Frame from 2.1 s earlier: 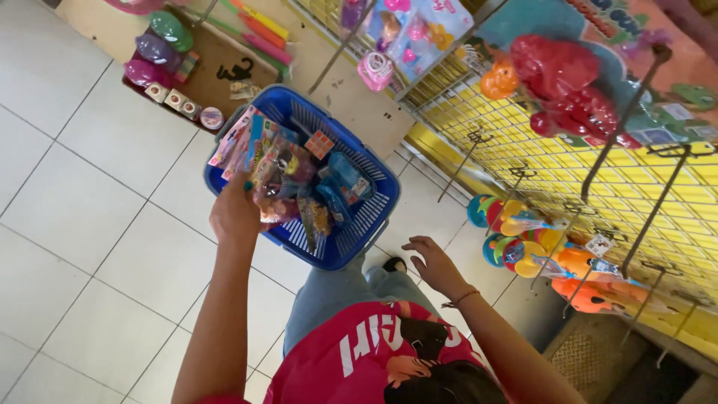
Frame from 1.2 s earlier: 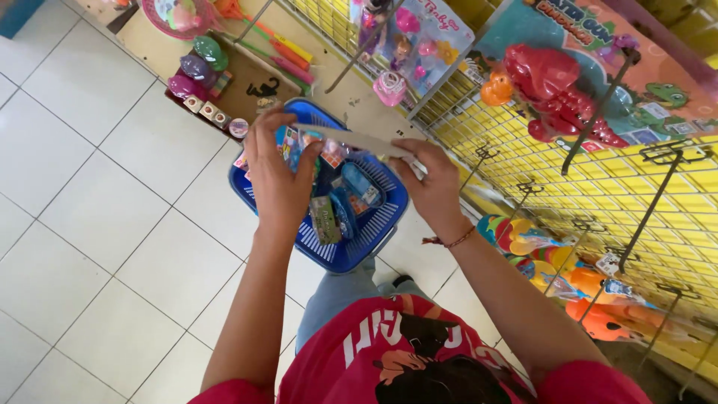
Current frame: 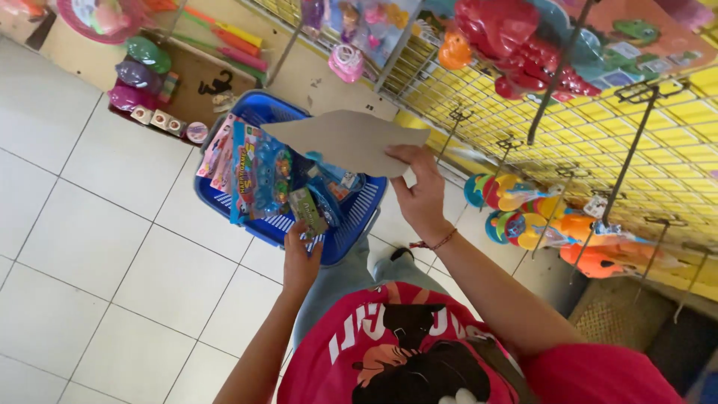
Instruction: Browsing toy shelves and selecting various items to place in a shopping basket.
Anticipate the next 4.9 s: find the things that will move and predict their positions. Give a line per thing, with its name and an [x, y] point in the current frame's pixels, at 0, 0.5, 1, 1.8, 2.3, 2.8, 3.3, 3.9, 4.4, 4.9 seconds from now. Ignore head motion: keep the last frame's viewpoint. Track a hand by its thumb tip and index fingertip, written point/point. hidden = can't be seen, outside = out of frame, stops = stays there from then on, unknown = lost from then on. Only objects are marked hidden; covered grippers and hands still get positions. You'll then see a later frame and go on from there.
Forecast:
fashion doll blister pack: [346, 141] [440, 218] [434, 206] [296, 107] [299, 107] [300, 54] [311, 7] [297, 24] stops
blue Happy Games toy pack: [260, 172] [260, 172] [260, 172] [260, 172] [260, 172] [260, 172] [260, 172] [260, 172] [260, 172] [254, 151]
left hand: [319, 244]/[303, 221] [408, 239]/[377, 195] [401, 250]/[404, 235] [249, 111]/[240, 99] [237, 88]/[240, 74] [270, 0]/outside outside outside [219, 167]/[183, 161] [230, 173]/[219, 163]
right hand: [391, 171]/[392, 152] [475, 252]/[483, 235] [474, 241]/[480, 226] [452, 245]/[442, 235] [465, 263]/[461, 248] [465, 271]/[464, 257] [463, 281]/[463, 268] [449, 271]/[449, 258] [452, 272]/[451, 258] [446, 261]/[445, 247]

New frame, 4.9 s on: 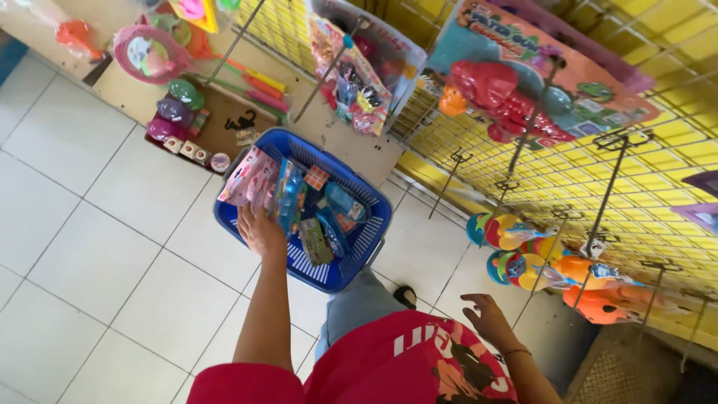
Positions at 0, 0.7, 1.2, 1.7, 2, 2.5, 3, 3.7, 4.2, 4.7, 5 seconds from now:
blue Happy Games toy pack: [289, 196] [376, 234] [464, 246] [554, 293] [543, 277] [530, 269] [579, 221] [590, 196] [577, 185] stops
left hand: [270, 215]/[262, 205] [357, 239]/[364, 231] [457, 252]/[468, 250] [587, 288]/[602, 286] [588, 274]/[603, 270] [573, 262]/[586, 258] [589, 204]/[599, 203] [584, 179]/[620, 168] [323, 253]/[302, 230] [254, 209]/[226, 190] [249, 194]/[238, 178]
right hand: [465, 310]/[464, 297] [451, 309]/[442, 292] [475, 351]/[469, 333] [581, 329]/[581, 317] [584, 314]/[575, 306] [569, 306]/[563, 302] [543, 330]/[549, 315] [503, 358]/[506, 344] [487, 364]/[489, 346] [484, 334]/[485, 319] [468, 339]/[468, 324]

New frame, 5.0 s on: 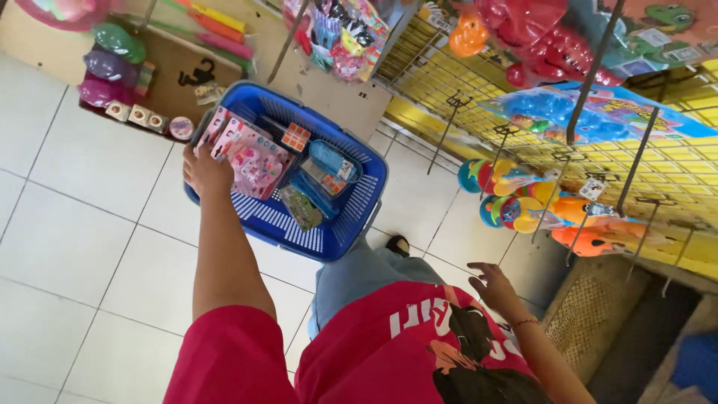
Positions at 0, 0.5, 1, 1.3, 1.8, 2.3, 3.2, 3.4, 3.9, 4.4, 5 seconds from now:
pink toy blister pack: [215, 129] [244, 153] [371, 198] [541, 296] [615, 286] [645, 257] [674, 170] [688, 170] [683, 173] stops
pink toy blister pack: [252, 159] [265, 170] [362, 228] [502, 305] [595, 338] [562, 334] [552, 330] [564, 334] [648, 308] [642, 259] [663, 253]
left hand: [223, 161]/[207, 144] [234, 171]/[228, 167] [306, 235]/[306, 231] [454, 292]/[472, 285] [558, 324]/[575, 325] [539, 323]/[550, 321] [532, 335]/[541, 333] [546, 335]/[554, 334] [667, 310]/[679, 302] [441, 271]/[443, 246] [347, 299]/[337, 280]
right hand: [471, 280]/[470, 266] [467, 276]/[465, 262] [470, 286]/[464, 271] [531, 305]/[553, 270] [612, 291]/[613, 288] [663, 268]/[668, 261] [708, 180]/[716, 176] outside [620, 301]/[610, 283] [658, 268]/[665, 261] [675, 261]/[685, 256]

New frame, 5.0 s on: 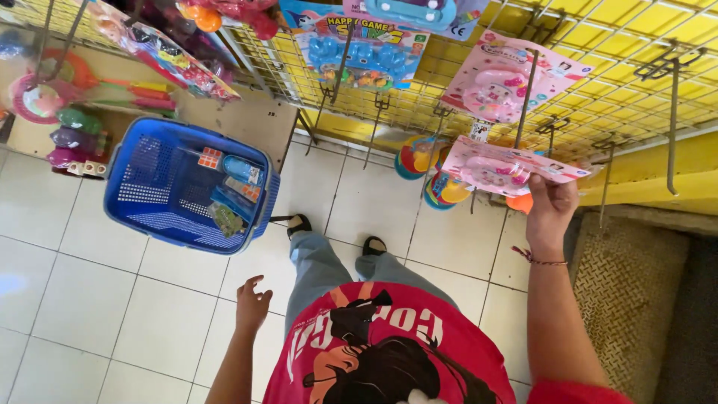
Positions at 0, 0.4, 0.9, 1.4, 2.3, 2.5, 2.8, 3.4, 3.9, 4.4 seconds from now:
pink toy blister pack: [507, 169] [500, 146] [516, 118] [515, 129] stops
green-topped animal toy bag: [226, 219] [226, 219] [226, 219] [226, 219] [251, 226] [266, 224] [261, 216] [205, 221] [281, 242] [386, 245]
left hand: [269, 292]/[259, 276] [281, 285]/[274, 268] [269, 267]/[261, 250] [238, 230]/[218, 224] [277, 228]/[255, 241] [280, 228]/[271, 243] [272, 226]/[261, 238] [207, 234]/[214, 222] [275, 227]/[300, 214] [339, 240]/[373, 229]
right hand: [535, 176]/[541, 169] [532, 148]/[539, 138] [558, 131]/[571, 116] [474, 239]/[475, 221] [429, 265]/[417, 251] [424, 267]/[419, 253] [407, 263]/[404, 249] [322, 246]/[319, 235] [299, 236]/[274, 217] [412, 232]/[414, 222]

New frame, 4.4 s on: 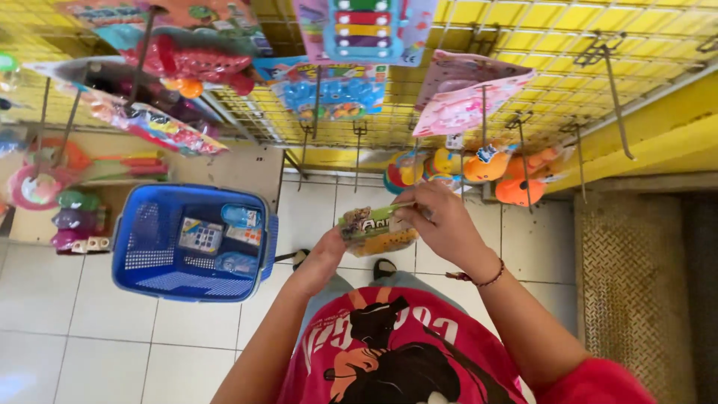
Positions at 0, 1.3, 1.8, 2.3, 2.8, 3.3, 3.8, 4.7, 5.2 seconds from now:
green-topped animal toy bag: [378, 229] [570, 138] [553, 99] [573, 87] stops
packaged puzzle cube: [201, 236] [201, 236] [201, 236] [201, 236] [201, 236] [201, 236] [201, 236] [220, 240] [243, 244]
left hand: [335, 235]/[366, 223] [298, 304]/[296, 293] [300, 306]/[299, 293] [295, 308]/[292, 294] [262, 263]/[243, 255] [251, 260]/[243, 270] [261, 243]/[254, 255] [263, 242]/[254, 253] [281, 256]/[274, 259]
right hand: [400, 214]/[400, 204] [619, 123]/[618, 117] [599, 79]/[601, 69] [633, 83]/[644, 61] [466, 241]/[464, 243] [469, 240]/[463, 229] [491, 268]/[482, 261] [464, 272]/[459, 265] [445, 272]/[442, 264]

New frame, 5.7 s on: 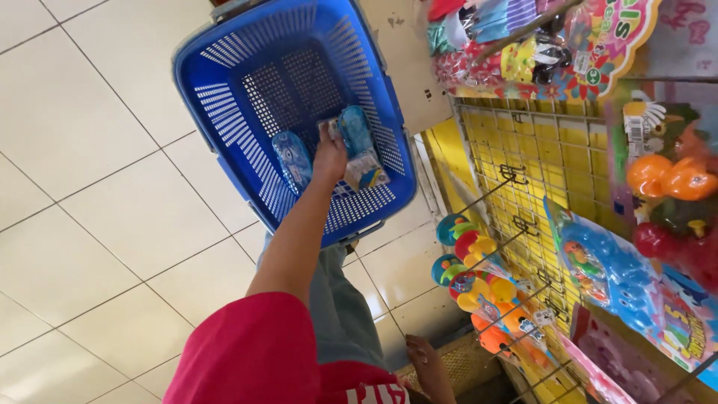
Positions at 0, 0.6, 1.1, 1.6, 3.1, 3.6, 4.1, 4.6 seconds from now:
packaged puzzle cube: [359, 174] [334, 185] [329, 185] hidden [461, 361] outside outside outside
packaged puzzle cube: [330, 131] [328, 154] [338, 159] [345, 155] [468, 279] outside outside outside
left hand: [340, 139]/[329, 127] [318, 148]/[306, 139] [322, 179]/[324, 146] [330, 181]/[336, 151] [356, 225]/[356, 210] outside outside outside
right hand: [409, 350]/[407, 337] [403, 350]/[402, 336] [405, 351]/[403, 337] [401, 350]/[401, 336] [414, 328]/[415, 313] outside/[548, 403] outside outside

